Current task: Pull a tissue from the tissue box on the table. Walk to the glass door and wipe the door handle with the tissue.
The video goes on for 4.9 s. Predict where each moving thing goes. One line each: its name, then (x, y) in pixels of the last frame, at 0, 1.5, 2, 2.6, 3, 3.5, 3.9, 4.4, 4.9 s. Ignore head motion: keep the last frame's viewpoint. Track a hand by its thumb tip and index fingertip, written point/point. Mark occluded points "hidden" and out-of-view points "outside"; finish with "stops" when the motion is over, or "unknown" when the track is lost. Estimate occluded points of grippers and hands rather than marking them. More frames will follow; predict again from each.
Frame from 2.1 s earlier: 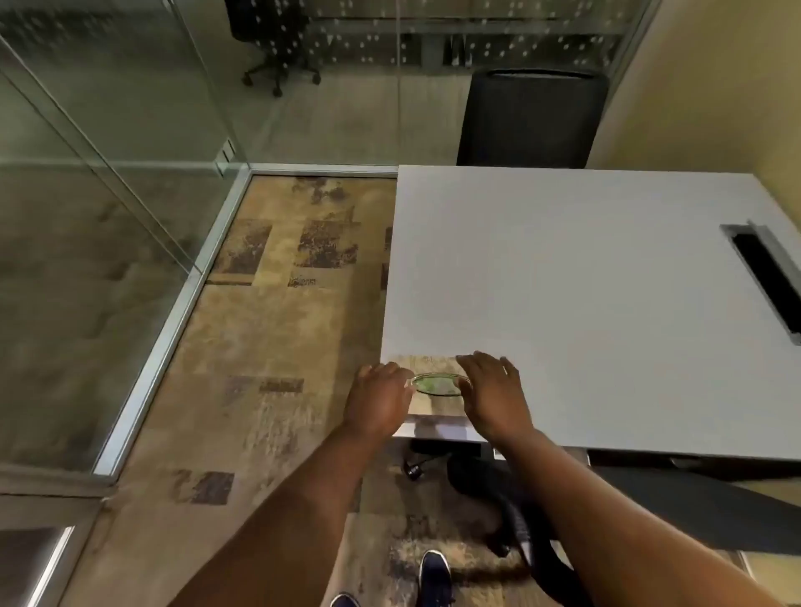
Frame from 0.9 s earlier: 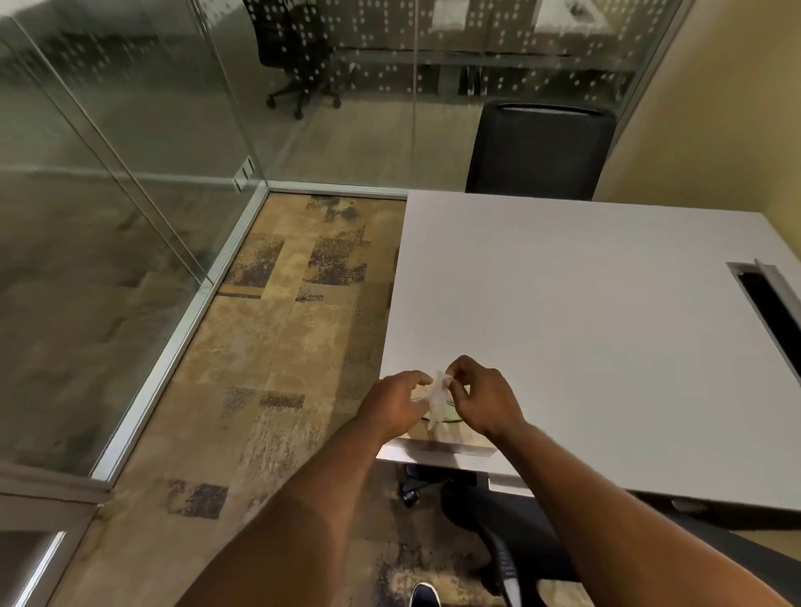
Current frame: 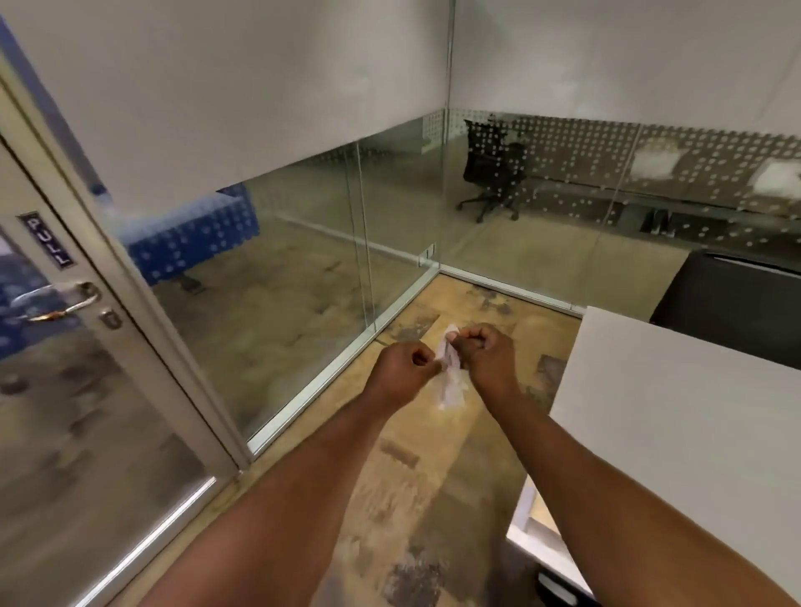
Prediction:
white tissue: (451, 368) (85, 303) (45, 297) (46, 292) (90, 270) (72, 300) (77, 303) (66, 309) (27, 326)
left hand: (441, 365)/(432, 372) (59, 289)/(68, 288) outside/(11, 283) outside outside outside outside stops
right hand: (449, 337)/(456, 345) (72, 288)/(83, 290) (55, 269)/(53, 272) (32, 269)/(25, 280) (80, 266)/(79, 265) (88, 298)/(65, 290) (91, 304)/(72, 299) (73, 314)/(61, 304) (30, 328)/(23, 321)

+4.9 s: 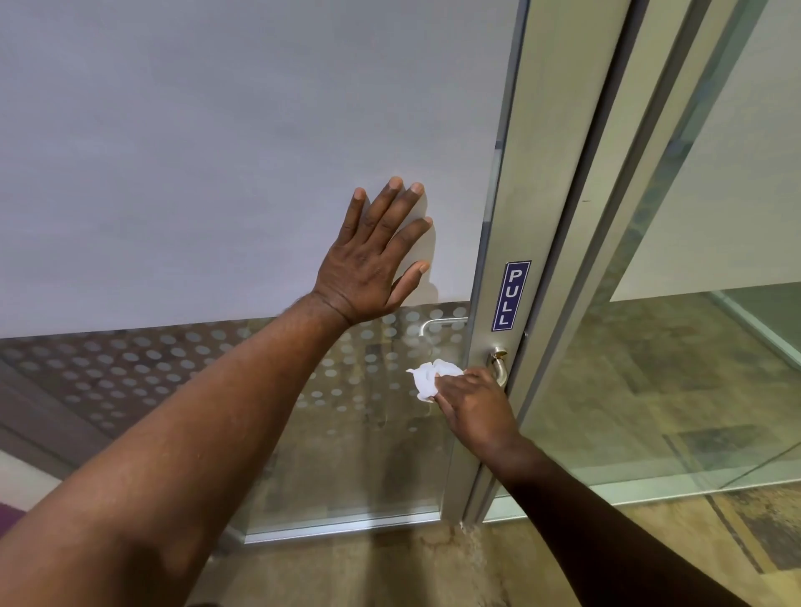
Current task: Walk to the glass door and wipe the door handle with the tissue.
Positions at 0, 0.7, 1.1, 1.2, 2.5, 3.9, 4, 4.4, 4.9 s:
white tissue: (433, 379) (417, 365) (446, 355) (456, 364) (537, 386) (492, 363) (494, 361) (493, 359) (500, 370)
left hand: (419, 252)/(418, 206) (420, 256)/(418, 210) (433, 293)/(441, 259) (446, 327)/(458, 301) (466, 306)/(464, 308) (462, 240)/(455, 225) stops
right hand: (439, 397)/(438, 386) (418, 360)/(425, 365) (446, 343)/(456, 349) (450, 346)/(467, 350) (558, 385)/(560, 372) (498, 364)/(492, 354) (499, 362)/(495, 356) (499, 359)/(497, 354) (506, 359)/(509, 363)

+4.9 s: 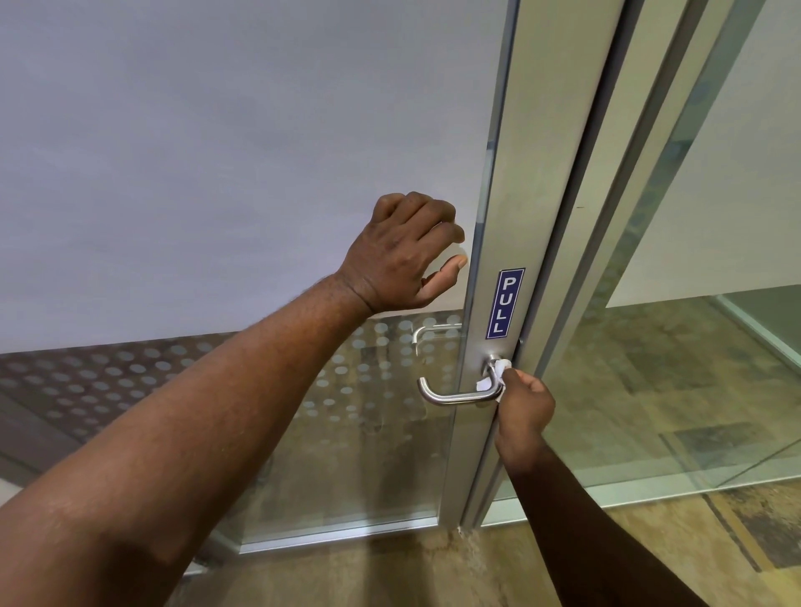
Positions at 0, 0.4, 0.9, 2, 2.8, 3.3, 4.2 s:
white tissue: (496, 378) (491, 386) (525, 399) (493, 386) (491, 386) (501, 372) (510, 370)
left hand: (455, 252)/(446, 233) (454, 253)/(447, 234) (494, 332)/(500, 298) (492, 373)/(493, 368) (476, 354)/(474, 346) (492, 379)/(491, 377) (479, 346)/(474, 341)
right hand: (501, 367)/(504, 371) (498, 385)/(491, 376) (536, 386)/(529, 377) (496, 383)/(501, 360) (501, 387)/(497, 356) (507, 360)/(503, 361) (513, 376)/(515, 365)

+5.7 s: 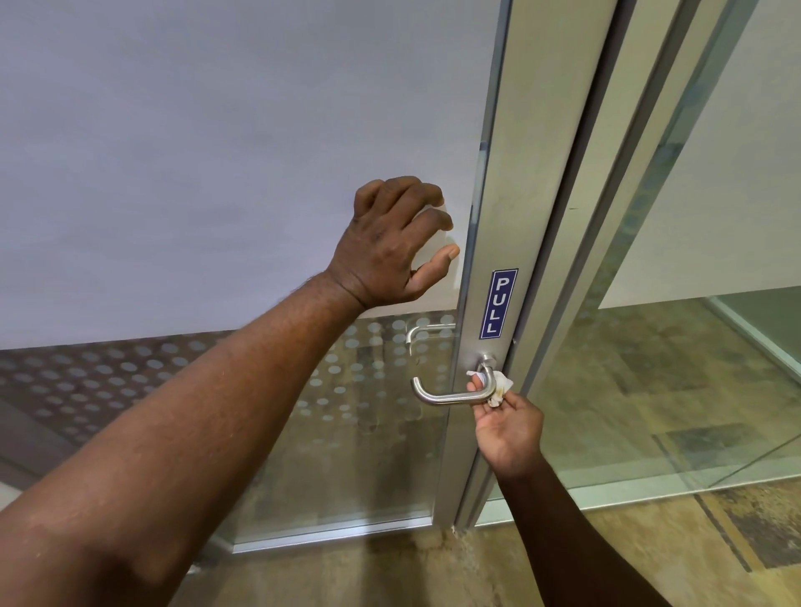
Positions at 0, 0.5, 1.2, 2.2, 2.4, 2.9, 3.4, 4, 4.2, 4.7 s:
white tissue: (493, 386) (488, 375) (496, 378) (494, 389) (490, 386) (431, 394) (404, 386) (459, 408) (490, 406) (460, 389)
left hand: (446, 239)/(434, 220) (447, 240)/(433, 218) (448, 240)/(434, 217) (448, 240)/(434, 217) (448, 240)/(434, 217) (447, 241)/(433, 218) (446, 243)/(433, 219) (445, 248)/(433, 223) (448, 247)/(440, 220) (460, 370)/(455, 333)
right hand: (500, 392)/(485, 375) (496, 380)/(493, 372) (499, 382)/(491, 375) (498, 403)/(499, 385) (498, 406)/(494, 386) (437, 411)/(438, 394) (405, 396)/(409, 382) (463, 427)/(455, 414) (495, 421)/(485, 408) (469, 394)/(471, 368)

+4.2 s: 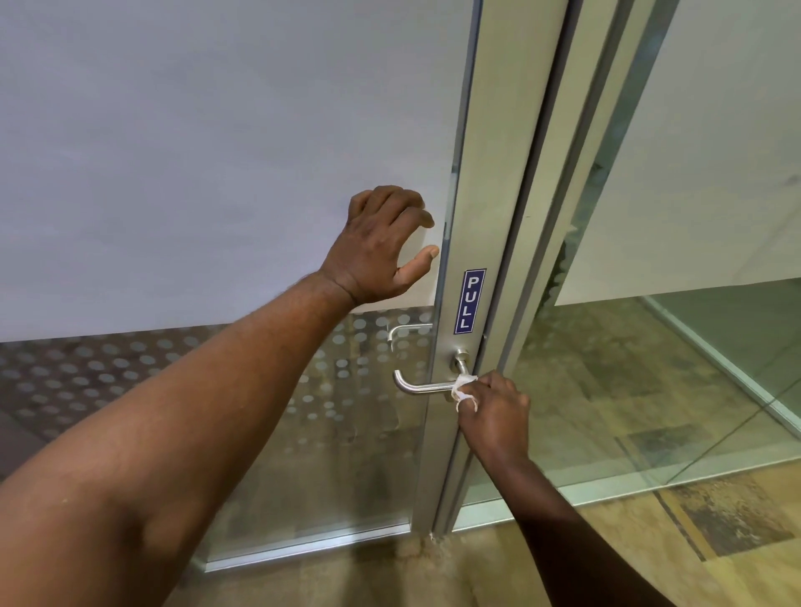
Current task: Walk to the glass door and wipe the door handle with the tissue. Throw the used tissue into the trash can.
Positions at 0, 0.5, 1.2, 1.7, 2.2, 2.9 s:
white tissue: (464, 392) (438, 370) (338, 389) (112, 515) outside outside
left hand: (426, 246)/(420, 223) (437, 352)/(432, 322) (347, 398)/(330, 398) (104, 537)/(96, 504) outside outside
right hand: (469, 404)/(460, 394) (446, 375)/(447, 350) (353, 396)/(345, 371) (138, 505)/(113, 494) outside outside

